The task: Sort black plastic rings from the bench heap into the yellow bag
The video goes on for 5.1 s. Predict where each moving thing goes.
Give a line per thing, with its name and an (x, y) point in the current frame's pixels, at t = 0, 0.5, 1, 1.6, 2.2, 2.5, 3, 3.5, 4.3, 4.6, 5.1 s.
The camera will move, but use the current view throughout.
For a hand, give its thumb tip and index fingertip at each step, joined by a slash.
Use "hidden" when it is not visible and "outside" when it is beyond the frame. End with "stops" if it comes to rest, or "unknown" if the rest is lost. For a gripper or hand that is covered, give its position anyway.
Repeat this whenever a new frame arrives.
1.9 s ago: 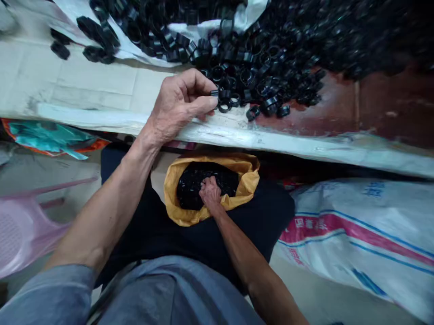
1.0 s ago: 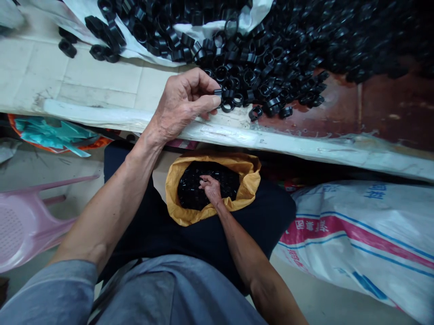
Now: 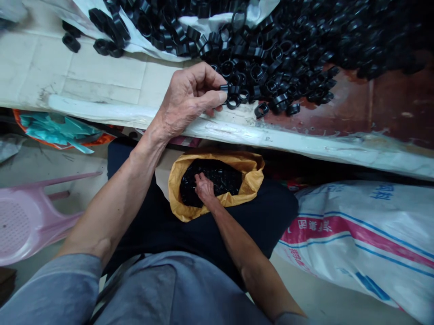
black plastic ring: (224, 88) (224, 88) (223, 93) (219, 78) (246, 89) (240, 85) (243, 80) (243, 86) (243, 86) (242, 86) (247, 83)
black plastic ring: hidden hidden hidden hidden (298, 99) (295, 93) (255, 80) (250, 87) (250, 87) (247, 87) hidden
left hand: (228, 97)/(220, 89) (229, 95)/(221, 92) (228, 95)/(218, 92) (224, 87)/(219, 82) (249, 97)/(241, 87) (240, 88)/(235, 82) (241, 89)/(237, 81) (240, 93)/(240, 86) (241, 93)/(237, 86) (246, 92)/(237, 87) (247, 92)/(241, 90)
right hand: (197, 185)/(193, 179) (206, 178)/(208, 174) (194, 206)/(192, 202) (192, 201)/(190, 202) (293, 109)/(294, 94) (296, 100)/(295, 92) (258, 90)/(254, 80) (251, 95)/(249, 74) (253, 95)/(256, 100) (246, 93)/(246, 84) (245, 85)/(241, 95)

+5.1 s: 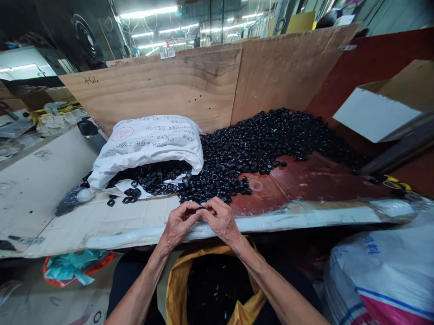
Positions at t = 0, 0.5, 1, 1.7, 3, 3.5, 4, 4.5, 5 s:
black plastic ring: (201, 208) hidden hidden (197, 208) (208, 257) hidden hidden hidden hidden
left hand: (200, 214)/(200, 211) (199, 214)/(199, 210) (200, 215)/(200, 211) (196, 213)/(196, 208) (204, 266)/(211, 258) (214, 213)/(218, 207) (215, 213)/(216, 208) (218, 211)/(216, 204) (218, 212)/(214, 204)
right hand: (199, 210)/(202, 212) (197, 208)/(201, 218) (202, 208)/(201, 216) (201, 213)/(198, 209) (211, 257)/(210, 260) (227, 207)/(223, 203) (227, 208)/(225, 204) (222, 209)/(218, 206) (224, 210)/(222, 206)

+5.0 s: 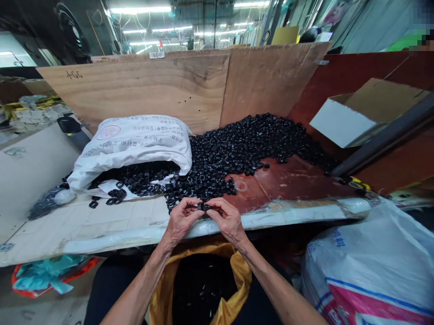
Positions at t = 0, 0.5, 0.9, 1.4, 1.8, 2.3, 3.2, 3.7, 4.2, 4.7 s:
right hand: (209, 210)/(207, 206) (206, 211)/(205, 205) (205, 208)/(202, 209) (203, 210)/(202, 207) (205, 208)/(203, 205) (203, 207)/(203, 200) (200, 204)/(207, 218) (201, 205)/(200, 209) (203, 206)/(199, 201) (202, 206)/(203, 212)

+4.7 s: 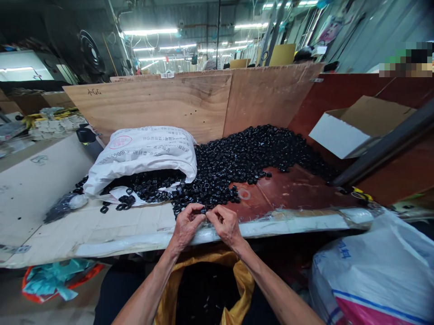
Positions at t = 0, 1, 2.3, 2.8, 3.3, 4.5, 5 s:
black plastic ring: (204, 211) (203, 246) hidden hidden hidden hidden hidden
left hand: (205, 216)/(203, 209) (203, 253)/(201, 244) (207, 222)/(211, 216) (206, 221)/(206, 215) (207, 221)/(206, 216) (205, 220)/(206, 217) (205, 218)/(204, 215)
right hand: (209, 213)/(209, 219) (207, 251)/(207, 250) (215, 219)/(210, 215) (211, 220)/(207, 211) (210, 220)/(209, 214) (207, 218)/(204, 219) (209, 218)/(206, 214)

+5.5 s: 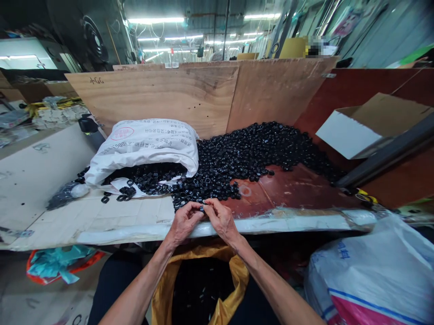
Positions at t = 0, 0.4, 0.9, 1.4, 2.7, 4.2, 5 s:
black plastic ring: (203, 208) (203, 208) (203, 209) (204, 239) hidden hidden hidden
black plastic ring: hidden hidden hidden hidden (179, 210) (196, 214) (194, 212)
left hand: (204, 213)/(204, 209) (203, 212)/(202, 208) (203, 214)/(203, 210) (204, 243)/(206, 237) (181, 213)/(179, 206) (194, 218)/(197, 211) (194, 217)/(196, 212)
right hand: (206, 207)/(203, 204) (204, 210)/(201, 210) (207, 213)/(205, 213) (209, 233)/(209, 243) (226, 204)/(224, 194) (200, 214)/(195, 209) (199, 214)/(196, 212)

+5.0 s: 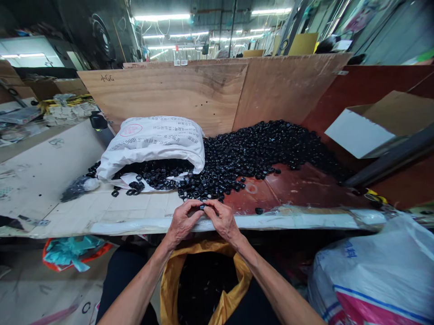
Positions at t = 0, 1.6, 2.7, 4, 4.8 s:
black plastic ring: (202, 207) (202, 242) hidden hidden hidden
left hand: (202, 211)/(203, 206) (199, 248)/(202, 242) (204, 210)/(207, 204) (201, 206)/(198, 206) (204, 210)/(204, 205)
right hand: (207, 208)/(203, 206) (201, 249)/(200, 249) (242, 204)/(238, 206) (206, 206)/(206, 201) (204, 202)/(208, 213)

